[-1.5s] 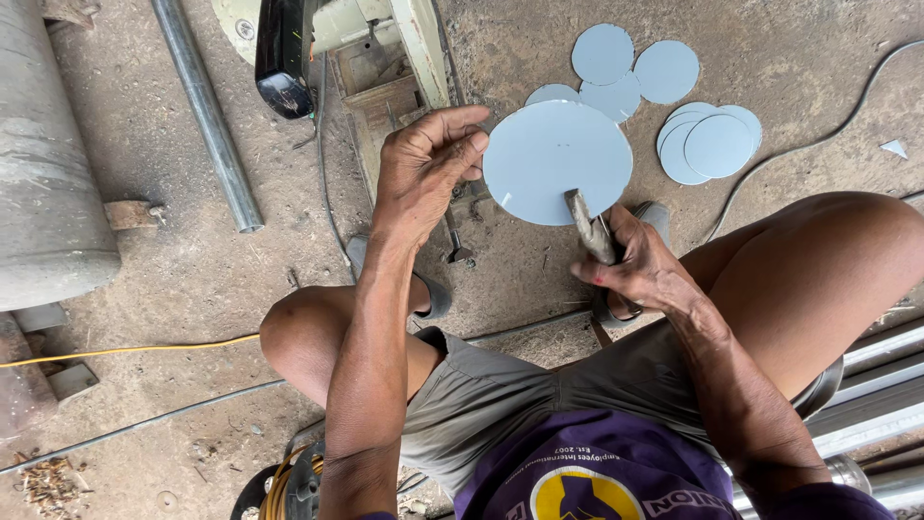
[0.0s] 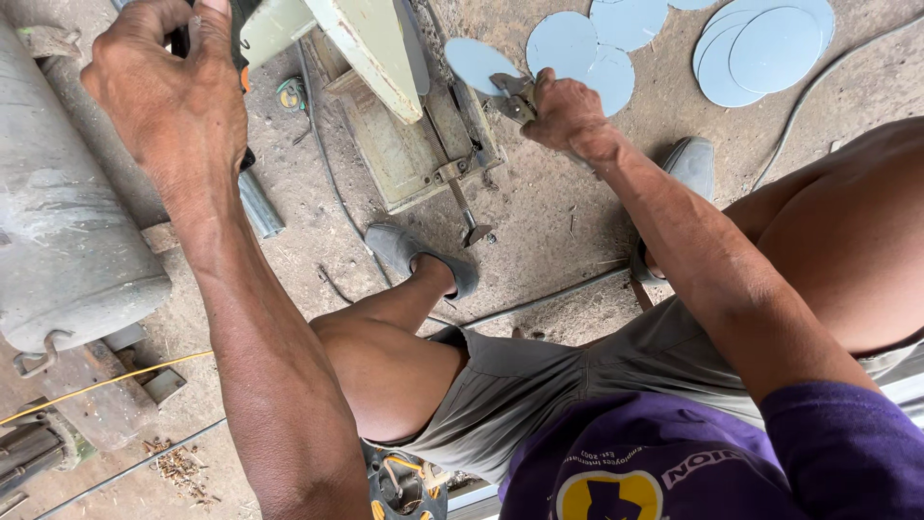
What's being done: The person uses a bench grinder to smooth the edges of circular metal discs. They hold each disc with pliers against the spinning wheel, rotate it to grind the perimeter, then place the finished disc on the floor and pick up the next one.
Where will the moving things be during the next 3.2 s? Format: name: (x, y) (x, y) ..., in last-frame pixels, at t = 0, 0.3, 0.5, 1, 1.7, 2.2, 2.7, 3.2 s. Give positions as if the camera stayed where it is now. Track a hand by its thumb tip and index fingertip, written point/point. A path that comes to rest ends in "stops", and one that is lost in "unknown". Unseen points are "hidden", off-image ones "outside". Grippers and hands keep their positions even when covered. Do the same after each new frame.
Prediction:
light blue metal disc: (482, 66) (456, 61) (449, 63) (451, 79) (445, 32) (440, 67) (461, 9) (453, 21)
metal locking pliers: (520, 100) (487, 109) (478, 109) (509, 118) (492, 116) (501, 124) (498, 79) (529, 58)
right hand: (532, 133)/(544, 93) (495, 129)/(512, 91) (492, 134)/(505, 84) (518, 140)/(517, 116) (485, 138)/(496, 119) (501, 153)/(506, 121) (485, 106)/(479, 89) (512, 83)/(509, 76)

